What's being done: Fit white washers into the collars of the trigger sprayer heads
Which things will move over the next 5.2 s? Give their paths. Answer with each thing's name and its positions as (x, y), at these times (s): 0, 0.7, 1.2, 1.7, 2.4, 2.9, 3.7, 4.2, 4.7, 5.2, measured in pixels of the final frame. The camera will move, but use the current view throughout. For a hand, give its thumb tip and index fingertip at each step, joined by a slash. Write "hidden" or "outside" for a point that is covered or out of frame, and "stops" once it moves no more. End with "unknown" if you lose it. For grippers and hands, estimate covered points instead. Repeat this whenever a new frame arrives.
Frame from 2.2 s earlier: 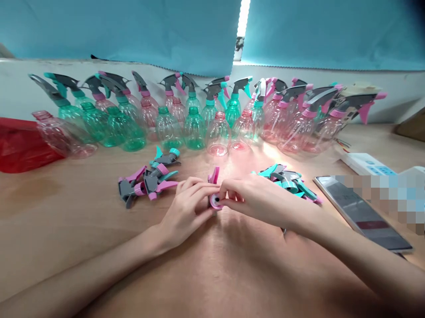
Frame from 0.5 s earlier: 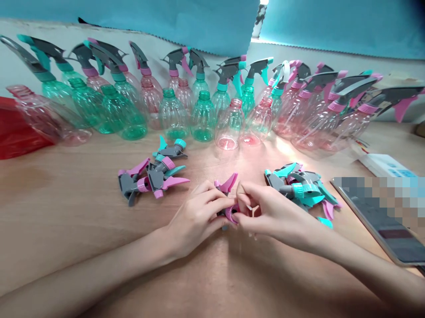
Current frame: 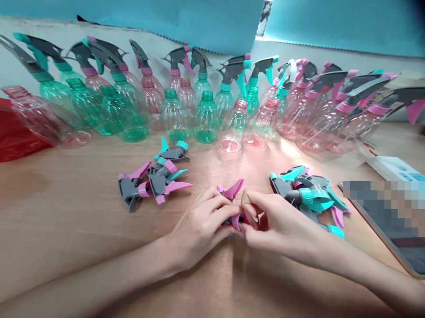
pink and grey trigger sprayer head: (232, 209) (233, 210) (232, 211) (230, 209) (229, 211) (227, 201) (229, 203) stops
white washer: hidden hidden hidden hidden hidden (247, 207) (239, 210) stops
left hand: (236, 224)/(242, 217) (238, 221)/(242, 214) (238, 221)/(240, 214) (236, 221)/(239, 208) (236, 222)/(240, 208) (231, 215)/(241, 202) (233, 218)/(243, 202) (235, 217)/(243, 202) (234, 218)/(244, 206) (235, 219)/(243, 206)
right hand: (248, 230)/(257, 225) (248, 231)/(259, 221) (247, 231)/(253, 222) (240, 223)/(252, 213) (249, 217)/(246, 214) (255, 205)/(258, 204) (250, 212)/(248, 209) (249, 209)/(243, 201) (249, 211)/(250, 207) (259, 215)/(256, 221)

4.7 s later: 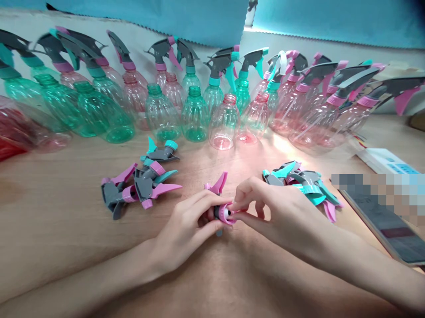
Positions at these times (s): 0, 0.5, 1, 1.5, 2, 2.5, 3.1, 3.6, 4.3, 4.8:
right hand: (240, 213)/(240, 209) (250, 216)/(247, 224) (245, 212)/(250, 216) (242, 212)/(246, 213) (245, 213)/(246, 216) (239, 214)/(246, 221) (244, 217)/(240, 227) (238, 208)/(240, 209) (237, 209)/(238, 210) (246, 214)/(243, 225)

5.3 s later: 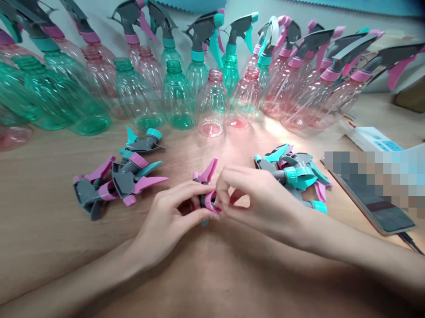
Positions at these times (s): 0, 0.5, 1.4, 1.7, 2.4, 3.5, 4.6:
pink and grey trigger sprayer head: (208, 195) (212, 192) (211, 200) (207, 198) (221, 204) (311, 154) (257, 173)
pink and grey trigger sprayer head: (127, 180) (127, 180) (127, 180) (127, 180) (127, 180) (127, 180) (137, 179)
white washer: (216, 201) (216, 201) (215, 207) (213, 204) (219, 208) (279, 170) hidden
left hand: (213, 210)/(219, 199) (214, 209)/(222, 192) (220, 219)/(225, 205) (209, 212)/(214, 214) (218, 217)/(222, 207) (266, 173)/(284, 166) (147, 172)/(137, 164)
right hand: (223, 202)/(227, 211) (234, 198)/(239, 206) (229, 212)/(227, 221) (227, 213)/(222, 223) (227, 217)/(230, 219) (330, 149)/(312, 139) (249, 195)/(252, 202)

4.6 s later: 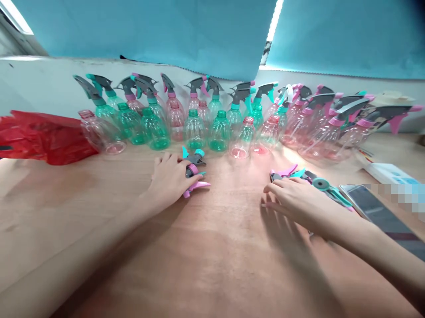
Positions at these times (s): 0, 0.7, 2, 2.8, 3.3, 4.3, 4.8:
pink and grey trigger sprayer head: (191, 179) (238, 211) (244, 217) (236, 209) (241, 217) (242, 222) (245, 226)
white washer: hidden (236, 202) (242, 214) (242, 205) (237, 212) (238, 215) (242, 219)
left hand: (201, 174)/(193, 169) (240, 211)/(240, 197) (237, 216)/(242, 207) (235, 213)/(236, 192) (238, 220)/(241, 200) (241, 228)/(242, 209) (245, 232)/(244, 215)
right hand: (271, 201)/(273, 208) (248, 207)/(251, 212) (257, 216)/(248, 222) (256, 204)/(266, 201) (254, 207)/(257, 207) (254, 219)/(255, 220) (250, 222)/(254, 222)

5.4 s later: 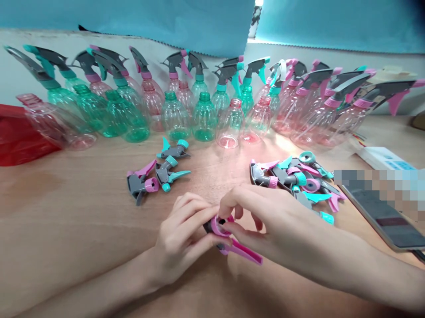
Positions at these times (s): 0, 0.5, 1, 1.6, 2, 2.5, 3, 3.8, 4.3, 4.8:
pink and grey trigger sprayer head: (260, 175) (260, 175) (260, 175) (260, 175) (280, 179) (268, 177) (278, 200) stops
pink and grey trigger sprayer head: (224, 235) (231, 216) (256, 156) (250, 168) (268, 185) (250, 192) (255, 219) (265, 226) (270, 220) (270, 220)
teal and grey trigger sprayer head: (165, 174) (165, 174) (165, 174) (165, 174) (165, 174) (167, 175) (173, 179) (208, 209) (215, 194) (219, 204)
white washer: (222, 223) (222, 207) (250, 153) (246, 176) hidden hidden hidden hidden hidden hidden
left hand: (223, 235)/(225, 221) (224, 215)/(227, 196) (255, 158)/(251, 149) (244, 186)/(249, 174) (267, 213)/(281, 202) (179, 187)/(184, 181) (182, 195)/(177, 174) (222, 232)/(211, 205) (226, 190)/(224, 178) (230, 199)/(226, 184)
right hand: (232, 227)/(231, 225) (279, 205)/(274, 198) (303, 158)/(303, 155) (298, 190)/(296, 161) (288, 193)/(288, 164) (246, 209)/(244, 206) (261, 217)/(263, 225) (240, 207)/(239, 204) (229, 181)/(227, 179) (237, 194)/(237, 191)

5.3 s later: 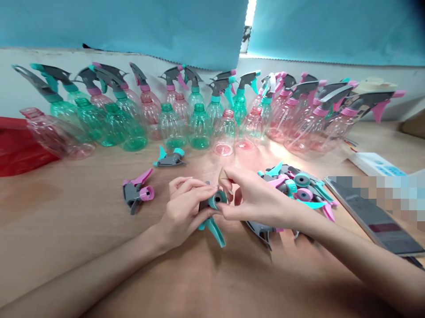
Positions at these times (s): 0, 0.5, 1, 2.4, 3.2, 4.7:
white washer: (218, 200) hidden hidden (231, 173) (217, 200) (215, 199)
right hand: (224, 208)/(234, 196) (226, 204)/(227, 195) (236, 204)/(228, 206) (230, 182)/(235, 196) (218, 210)/(245, 221) (227, 200)/(225, 202)

